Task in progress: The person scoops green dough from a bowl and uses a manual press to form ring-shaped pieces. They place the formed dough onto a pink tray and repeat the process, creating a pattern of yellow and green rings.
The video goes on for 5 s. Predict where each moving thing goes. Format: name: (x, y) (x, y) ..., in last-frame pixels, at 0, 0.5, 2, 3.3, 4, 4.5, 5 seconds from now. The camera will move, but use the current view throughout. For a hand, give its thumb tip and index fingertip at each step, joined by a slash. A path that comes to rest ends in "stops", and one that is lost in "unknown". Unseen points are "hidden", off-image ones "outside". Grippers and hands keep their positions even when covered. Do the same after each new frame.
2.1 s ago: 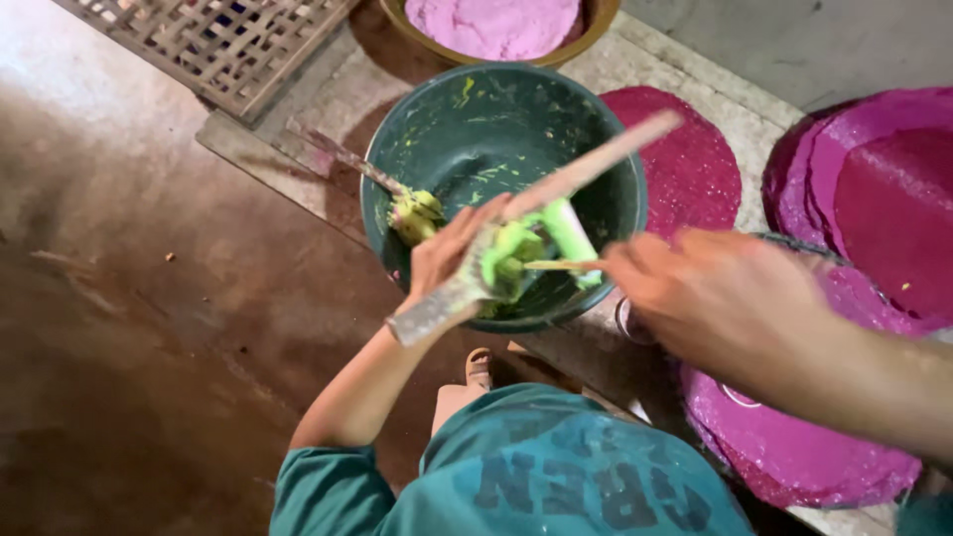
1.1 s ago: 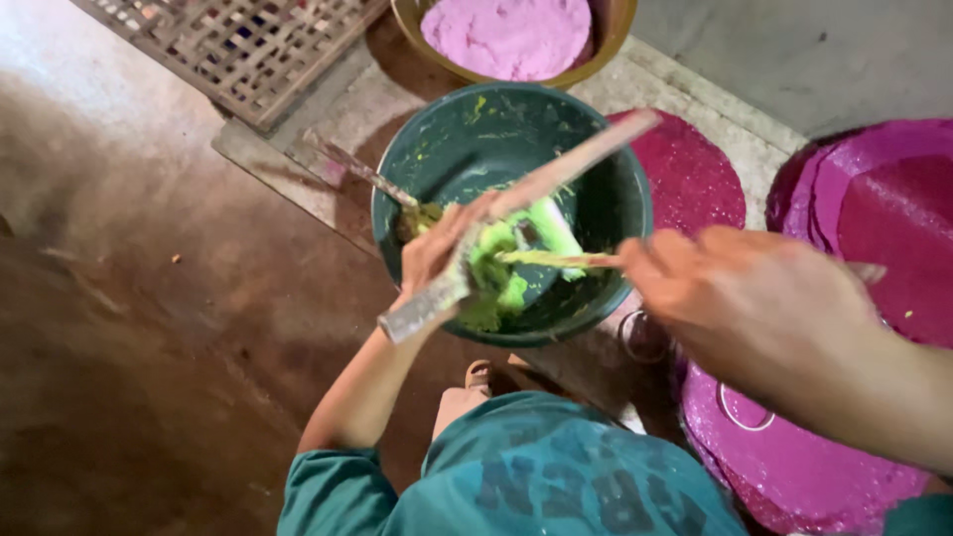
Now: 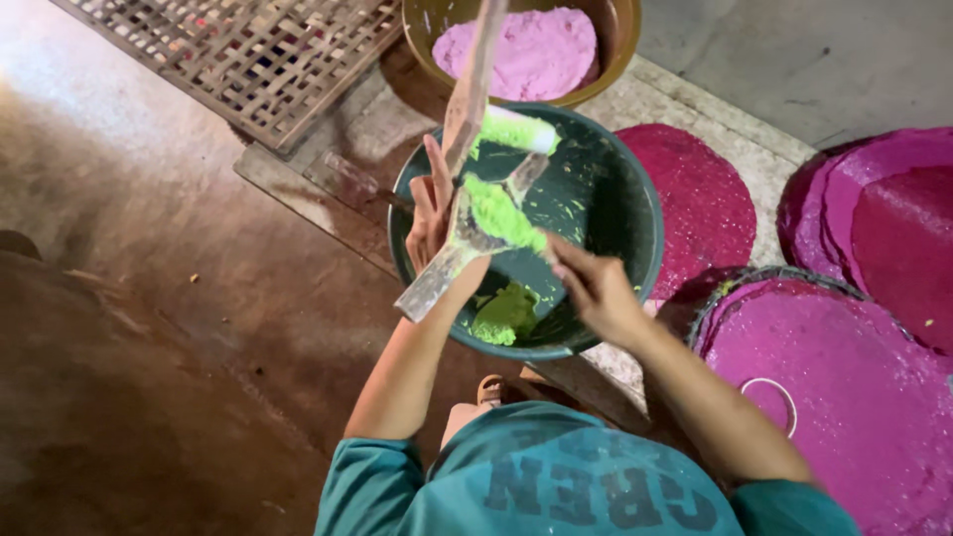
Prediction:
wooden dough press with brass barrel: (474, 201) (529, 219) outside (893, 421) outside outside (891, 364)
wooden spatula with green dough: (533, 238) (552, 321) stops
white ring mold: (767, 409) (767, 409) (767, 409) (767, 409) (794, 431) (842, 370) (866, 379)
left hand: (486, 217)/(456, 159) (537, 277)/(543, 253) (917, 356)/outside (820, 298)/(854, 312) (807, 468)/(854, 384) (895, 383)/(890, 312) (807, 240)/(841, 267)
right hand: (560, 269)/(549, 232) (618, 301)/(600, 245) outside (943, 481)/(907, 508) outside outside outside/(906, 442)

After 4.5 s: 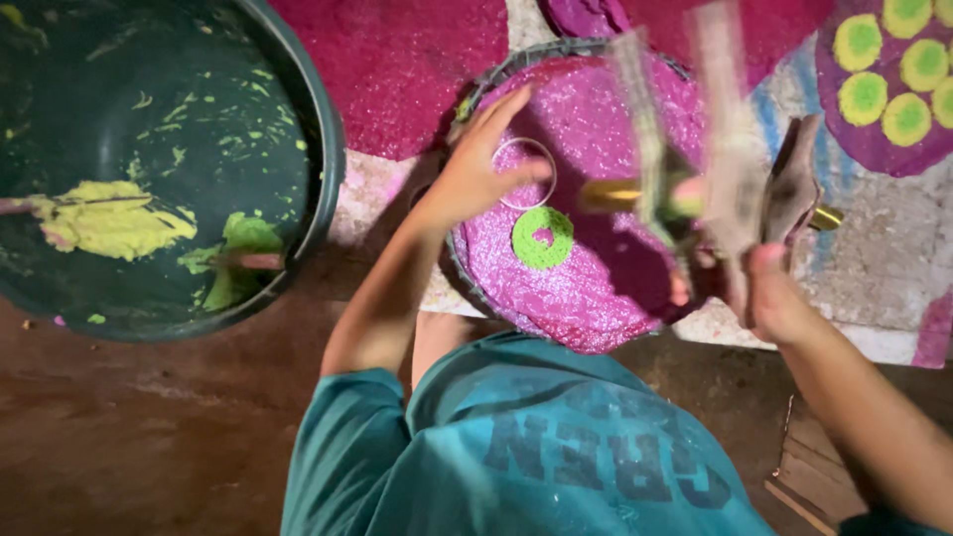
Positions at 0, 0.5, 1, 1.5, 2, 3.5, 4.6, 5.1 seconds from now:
wooden dough press with brass barrel: (697, 194) (536, 150) (549, 131) (593, 170) (782, 206) (722, 227) (584, 158) (567, 162)
white ring mold: (521, 173) (516, 181) (516, 181) (516, 181) (528, 166) (547, 168) (553, 189) (553, 189)
left hand: (543, 172)/(535, 85) (375, 42)/(420, 62) (420, 34)/(448, 52) (474, 85)/(506, 70) (525, 211)/(531, 98) (534, 203)/(538, 194) (489, 72)/(499, 94) (488, 69)/(494, 90)
right hand: (766, 246)/(682, 252) (604, 157)/(605, 214) (602, 150)/(606, 173) (665, 179)/(651, 229) (825, 274)/(723, 270) (757, 283)/(667, 269) (631, 172)/(640, 200) (620, 173)/(622, 202)

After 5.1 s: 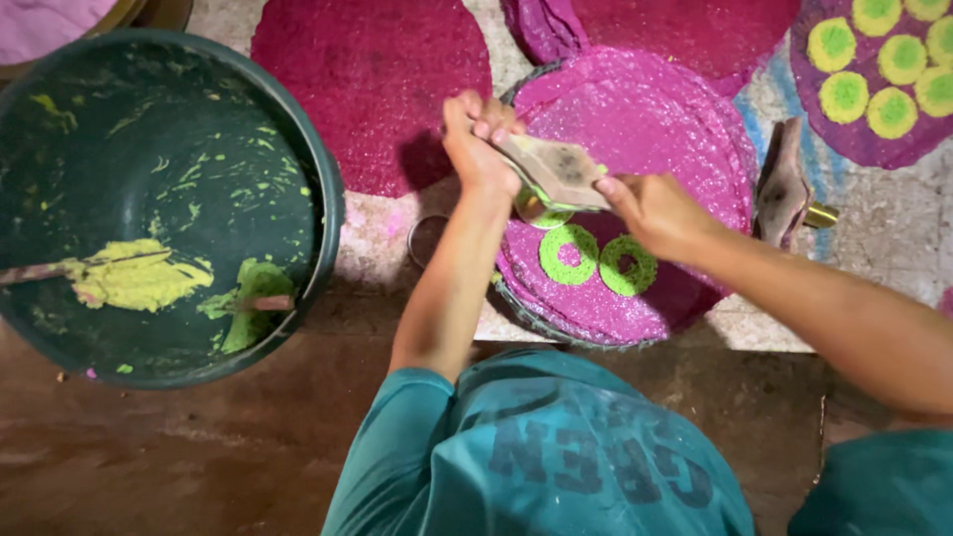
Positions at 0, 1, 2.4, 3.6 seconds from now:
wooden dough press with brass barrel: (554, 176) (788, 224) (147, 427) (40, 382)
wooden spatula with green dough: (262, 304) (262, 304) hidden (205, 382)
white ring mold: (545, 201) (577, 140) hidden (389, 226)
left hand: (467, 101)/(476, 119) (592, 201)/(603, 84) (165, 481)/(199, 437) (27, 363)/outside
right hand: (605, 180)/(616, 206) (790, 304)/(740, 304) (103, 300)/(16, 306) (303, 362)/(248, 350)

